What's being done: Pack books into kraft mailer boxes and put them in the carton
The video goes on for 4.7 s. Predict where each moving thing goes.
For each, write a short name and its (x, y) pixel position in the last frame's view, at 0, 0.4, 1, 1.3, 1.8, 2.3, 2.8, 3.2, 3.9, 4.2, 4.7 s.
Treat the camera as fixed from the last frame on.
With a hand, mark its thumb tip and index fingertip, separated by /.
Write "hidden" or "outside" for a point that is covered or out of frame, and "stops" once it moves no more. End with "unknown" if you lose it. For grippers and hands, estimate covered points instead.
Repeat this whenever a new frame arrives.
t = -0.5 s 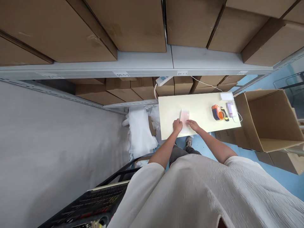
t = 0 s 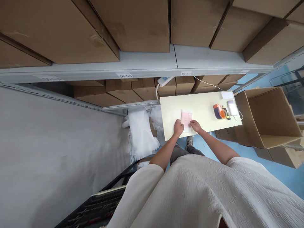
small pink book in translucent wrap: (187, 120) (189, 117) (191, 115) stops
black and yellow utility knife: (226, 113) (226, 113) (226, 113) (226, 113) (223, 112) (231, 104) (209, 109) (190, 116) (179, 113) (180, 119) (182, 132)
left hand: (181, 124)/(181, 120) (186, 125)/(186, 121) (188, 125)/(190, 120) (191, 124)/(193, 120) (193, 125)/(195, 121) (194, 124)/(195, 120) (181, 126)/(183, 123) (170, 131)/(172, 127) (169, 132)/(171, 127) stops
right hand: (189, 123)/(189, 122) (191, 120)/(191, 119) (207, 115)/(205, 113) (227, 116)/(225, 113) (223, 117)/(223, 114) (229, 107)/(229, 105) (210, 113)/(208, 111) (190, 115)/(193, 117) (180, 114)/(182, 115) (180, 121)/(183, 121) (184, 134)/(187, 134)

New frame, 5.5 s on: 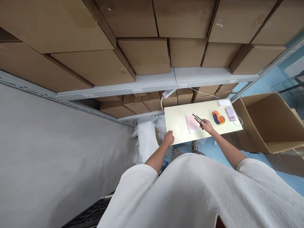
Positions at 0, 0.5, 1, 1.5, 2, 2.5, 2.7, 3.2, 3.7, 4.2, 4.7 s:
small pink book in translucent wrap: (192, 123) (192, 123) (192, 123) (192, 123) (192, 123) (191, 121) (187, 122) (183, 124) (182, 124) (175, 121) (170, 115)
black and yellow utility knife: (198, 120) (216, 98) (217, 73) (222, 72) stops
left hand: (172, 137)/(174, 134) (182, 129)/(183, 125) (190, 129)/(191, 127) (189, 129)/(190, 126) (189, 130)/(190, 126) (191, 131)/(191, 126) (184, 127)/(185, 125) (179, 130)/(179, 127) (179, 132)/(179, 128) (173, 131)/(174, 125) (171, 127)/(172, 122)
right hand: (199, 121)/(200, 123) (219, 98)/(215, 99) (220, 77)/(219, 74) (214, 88)/(211, 86) (197, 123)/(196, 121) (195, 121)/(195, 121) (191, 121)/(191, 120) (190, 125)/(189, 124) (187, 126)/(187, 125) (179, 122)/(180, 122) (175, 117)/(175, 117)

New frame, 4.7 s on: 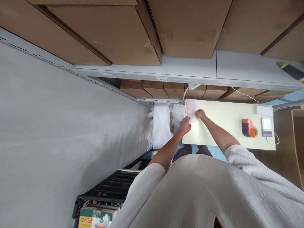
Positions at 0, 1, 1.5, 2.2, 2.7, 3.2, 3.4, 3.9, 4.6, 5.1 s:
left hand: (189, 124)/(191, 118) (191, 128)/(192, 121) (198, 143)/(196, 134) (193, 190)/(187, 180) outside outside outside outside outside outside
right hand: (195, 114)/(196, 113) (209, 125)/(208, 123) (212, 134)/(211, 133) (196, 171)/(194, 171) outside outside outside outside outside outside

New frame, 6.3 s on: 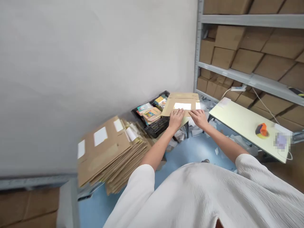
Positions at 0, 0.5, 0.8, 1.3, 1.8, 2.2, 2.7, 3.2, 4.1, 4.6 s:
kraft mailer box with white labels: (182, 104) (229, 106) (239, 108) (238, 105) (232, 107) (233, 109) (232, 111) (230, 111) (230, 109) (244, 101)
left hand: (181, 118)/(186, 110) (221, 112)/(228, 110) (229, 112)/(234, 112) (227, 106)/(232, 107) (220, 106)/(224, 105) (219, 109)/(221, 109) (220, 113)/(220, 111) (218, 108)/(220, 106) (219, 104)/(220, 103) (230, 98)/(231, 98)
right hand: (192, 117)/(187, 113) (231, 117)/(227, 113) (237, 118)/(235, 114) (230, 113)/(229, 109) (232, 114)/(232, 113) (240, 116)/(240, 116) (244, 115)/(245, 115) (242, 118)/(245, 118) unknown

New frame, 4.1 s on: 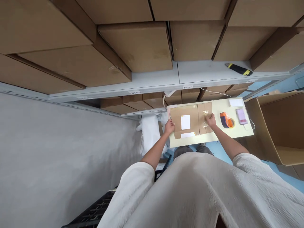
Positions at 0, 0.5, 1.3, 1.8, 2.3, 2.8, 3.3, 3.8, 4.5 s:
kraft mailer box with white labels: (191, 120) (200, 111) (208, 117) (207, 119) (206, 119) (206, 116) (206, 116) (206, 122) (207, 123)
left hand: (174, 124)/(174, 122) (183, 114)/(183, 111) (198, 120)/(198, 117) (198, 117)/(189, 108) (197, 115)/(192, 108) (198, 113)/(193, 105) (199, 114)/(194, 106) (199, 119)/(196, 113) (209, 127)/(209, 120)

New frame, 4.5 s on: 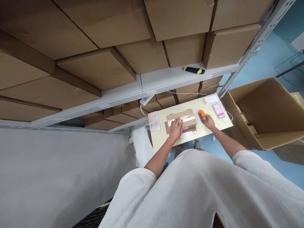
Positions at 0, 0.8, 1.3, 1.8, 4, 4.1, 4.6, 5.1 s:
orange and blue tape dispenser: (204, 115) (204, 112) (185, 110) hidden (180, 116) (180, 116) (178, 117) (176, 117)
left hand: (184, 126)/(184, 119) (184, 126)/(183, 120) (182, 127)/(182, 120) (179, 127)/(180, 121) (162, 121)/(155, 118) (161, 122)/(154, 119) (163, 125)/(158, 122) (169, 123)/(165, 122)

